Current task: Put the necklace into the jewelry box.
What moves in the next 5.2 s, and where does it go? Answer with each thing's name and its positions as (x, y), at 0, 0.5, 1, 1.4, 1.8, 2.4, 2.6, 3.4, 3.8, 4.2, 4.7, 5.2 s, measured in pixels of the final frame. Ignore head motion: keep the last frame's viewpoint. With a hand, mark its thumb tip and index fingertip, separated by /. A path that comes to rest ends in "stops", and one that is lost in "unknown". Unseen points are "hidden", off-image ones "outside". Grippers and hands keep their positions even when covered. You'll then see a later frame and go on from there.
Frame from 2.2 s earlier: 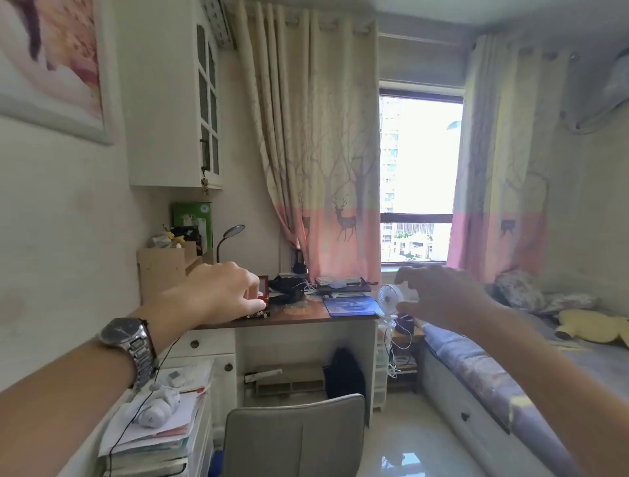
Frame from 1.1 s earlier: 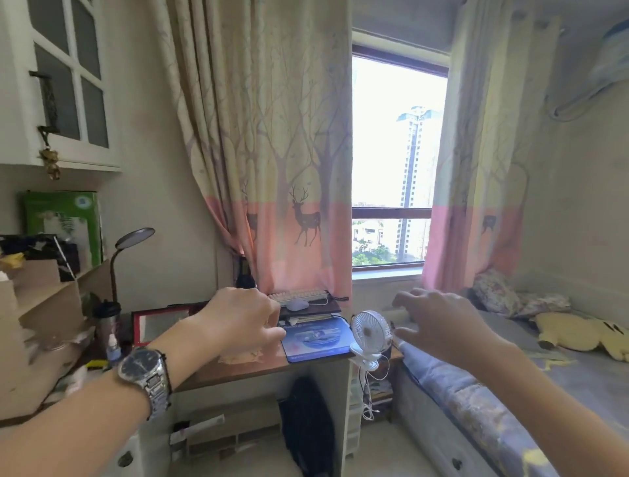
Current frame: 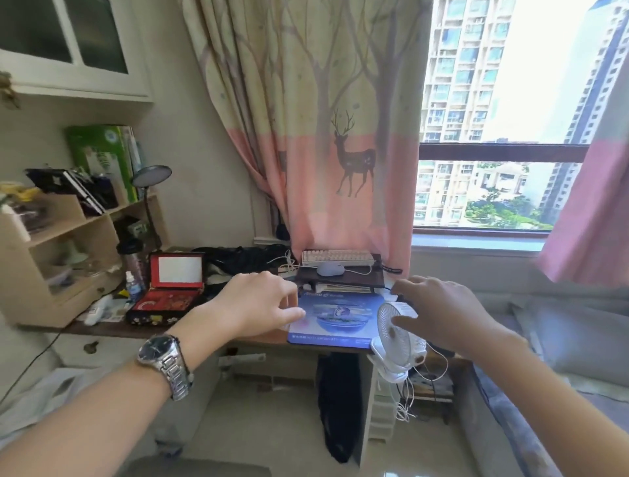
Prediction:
dark pearl bead necklace: hidden hidden hidden (234, 304) (234, 304) (234, 304) (234, 304) (234, 304) (234, 304) (235, 304) (233, 302) (227, 290)
left hand: (308, 307)/(297, 304) (278, 266)/(270, 268) (257, 247)/(251, 250) (252, 235)/(247, 239) (244, 248)/(239, 251) (219, 271)/(219, 271) (218, 291)/(219, 291) (221, 303)/(228, 296) (227, 302)/(239, 296) (230, 300)/(232, 300) (228, 295)/(231, 296) (224, 278)/(226, 278)
right hand: (385, 307)/(387, 283) (343, 263)/(342, 246) (303, 248)/(304, 236) (283, 231)/(281, 222) (268, 245)/(265, 238) (242, 273)/(245, 265) (240, 294)/(243, 284) (238, 302)/(241, 292) (239, 301)/(242, 293) (239, 303)/(241, 295) (235, 303)/(240, 293) (222, 298)/(228, 297)

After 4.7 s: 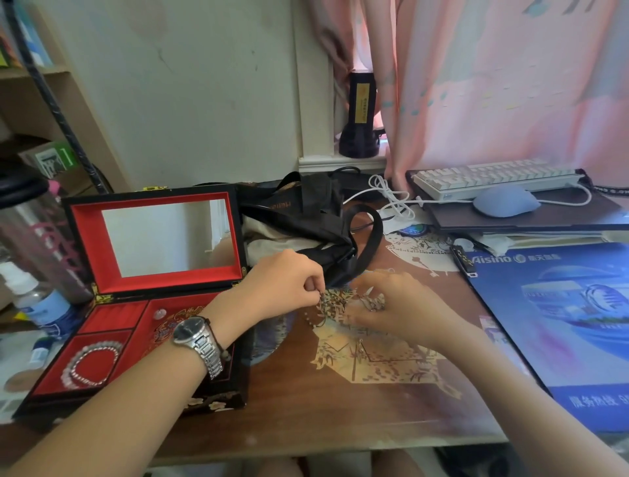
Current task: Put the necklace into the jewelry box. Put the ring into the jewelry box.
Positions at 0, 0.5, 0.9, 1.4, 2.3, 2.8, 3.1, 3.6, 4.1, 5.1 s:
dark pearl bead necklace: (331, 306) (323, 282) (321, 269) (247, 264) (194, 324) (195, 336) stops
thin silver chain necklace: hidden hidden hidden hidden hidden hidden (379, 310) (379, 310) (390, 312) (376, 272)
left hand: (317, 291)/(324, 291) (319, 251)/(326, 249) (279, 240)/(284, 237) (176, 240)/(179, 236) (168, 327)/(174, 321) (176, 301)/(181, 286) (268, 278)/(272, 266) (375, 306)/(375, 289) (396, 305)/(394, 303) (387, 233)/(386, 234)
right hand: (347, 314)/(346, 282) (312, 304)/(326, 300) (320, 275)/(326, 275) (226, 241)/(241, 236) (199, 313)/(207, 307) (242, 288)/(241, 272) (341, 263)/(334, 249) (413, 295)/(409, 284) (414, 310)/(411, 301) (365, 300)/(366, 290)

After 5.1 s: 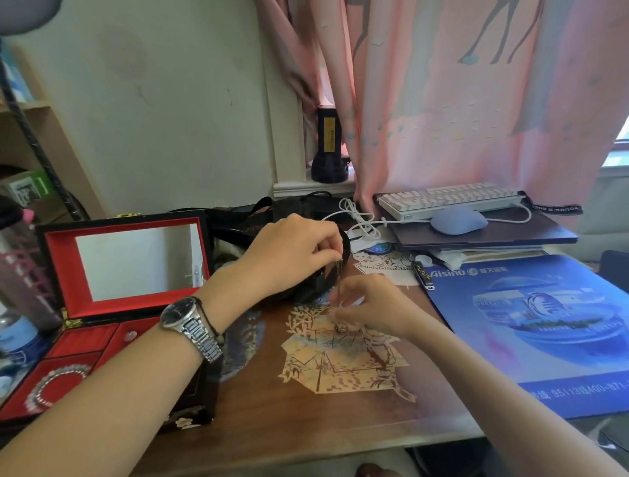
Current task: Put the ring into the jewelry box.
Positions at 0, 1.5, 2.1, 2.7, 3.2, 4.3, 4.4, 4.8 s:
thin silver chain necklace: (337, 287) (167, 254) (130, 325) (161, 346) hidden hidden hidden hidden
left hand: (342, 251)/(342, 252) (131, 258)/(129, 259) (113, 316)/(112, 313) (134, 346)/(138, 340) (215, 309)/(216, 303) (383, 323)/(380, 311) (381, 321)/(378, 314) (378, 315)/(375, 297)
right hand: (328, 313)/(330, 304) (154, 223)/(163, 221) (132, 300)/(136, 297) (172, 334)/(172, 334) (266, 293)/(263, 290) (408, 324)/(402, 318) (406, 325)/(402, 319) (383, 312)/(384, 315)

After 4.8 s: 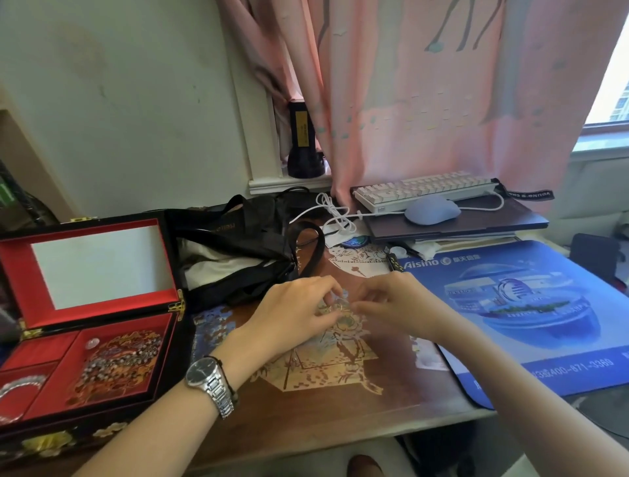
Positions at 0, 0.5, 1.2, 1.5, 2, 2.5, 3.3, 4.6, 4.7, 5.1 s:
silver ring: (340, 305) (279, 313) (114, 318) (43, 339) (29, 342) (38, 338) (34, 349) (42, 353) stops
left hand: (345, 309)/(343, 291) (292, 314)/(291, 286) (87, 330)/(92, 308) (17, 358)/(20, 341) (3, 367)/(9, 350) (31, 362)/(57, 336) (31, 367)/(54, 338) stops
right hand: (350, 306)/(352, 309) (288, 309)/(293, 312) (146, 314)/(157, 314) (78, 335)/(86, 320) (54, 345)/(53, 328) (56, 343)/(53, 329) (43, 352)/(49, 338) (56, 345)/(40, 342) (55, 346)/(39, 342) (50, 351)/(42, 345)

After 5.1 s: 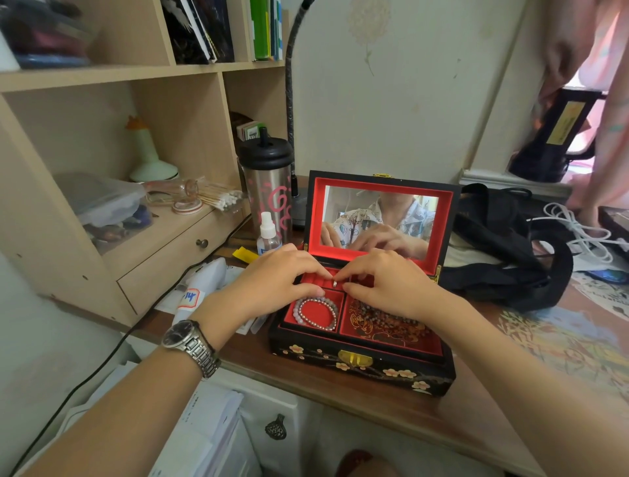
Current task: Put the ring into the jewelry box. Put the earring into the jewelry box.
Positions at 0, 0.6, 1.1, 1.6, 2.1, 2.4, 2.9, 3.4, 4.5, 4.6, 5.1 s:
small thin earring: hidden hidden hidden hidden hidden hidden (620, 410) (587, 399) (518, 308) (493, 301) (398, 277)
small thin earring: hidden hidden hidden hidden hidden (569, 387) (566, 374) (566, 347) (435, 295) (412, 289) (330, 277)
left hand: (326, 290)/(334, 272) (328, 289)/(337, 272) (408, 283)/(404, 261) (557, 353)/(549, 338) (562, 369)/(563, 371) (581, 379)/(573, 376) (573, 371)/(562, 367) (580, 339)/(563, 336) (443, 290)/(436, 291) (420, 282)/(414, 285) (333, 273)/(330, 274)
right hand: (342, 282)/(329, 274) (377, 282)/(363, 266) (508, 301)/(490, 278) outside/(606, 344) outside/(605, 362) (623, 394)/(599, 367) (604, 396)/(590, 382) (579, 387)/(564, 379) (508, 298)/(505, 302) (484, 289)/(482, 292) (391, 269)/(391, 269)

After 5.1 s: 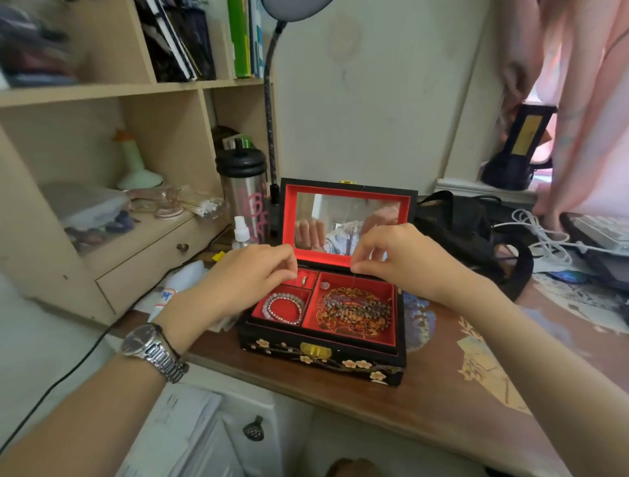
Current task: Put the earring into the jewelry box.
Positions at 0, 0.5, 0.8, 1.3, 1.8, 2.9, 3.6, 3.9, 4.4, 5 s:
small thin earring: (352, 272) (313, 264) (300, 261) (289, 264) (293, 272) (290, 278) (293, 276) (293, 276) (293, 276) hidden
small thin earring: (296, 275) (285, 278) (286, 279) (287, 283) (282, 283) (282, 283) (287, 269) (291, 261) (293, 266) (293, 279)
left hand: (298, 272)/(296, 272) (285, 274)/(285, 274) (286, 279)/(287, 280) (286, 281)/(285, 282) (282, 280)/(281, 281) (283, 280)/(283, 280) (287, 268)/(288, 267) (292, 257)/(292, 257) (294, 264)/(293, 264) (295, 276)/(297, 276)
right hand: (349, 266)/(350, 266) (311, 259)/(312, 259) (298, 255)/(298, 255) (287, 260)/(289, 260) (291, 268)/(293, 269) (304, 264)/(288, 274) (308, 253)/(295, 260) (322, 250)/(304, 255) (325, 251)/(308, 256) (321, 252)/(305, 260)

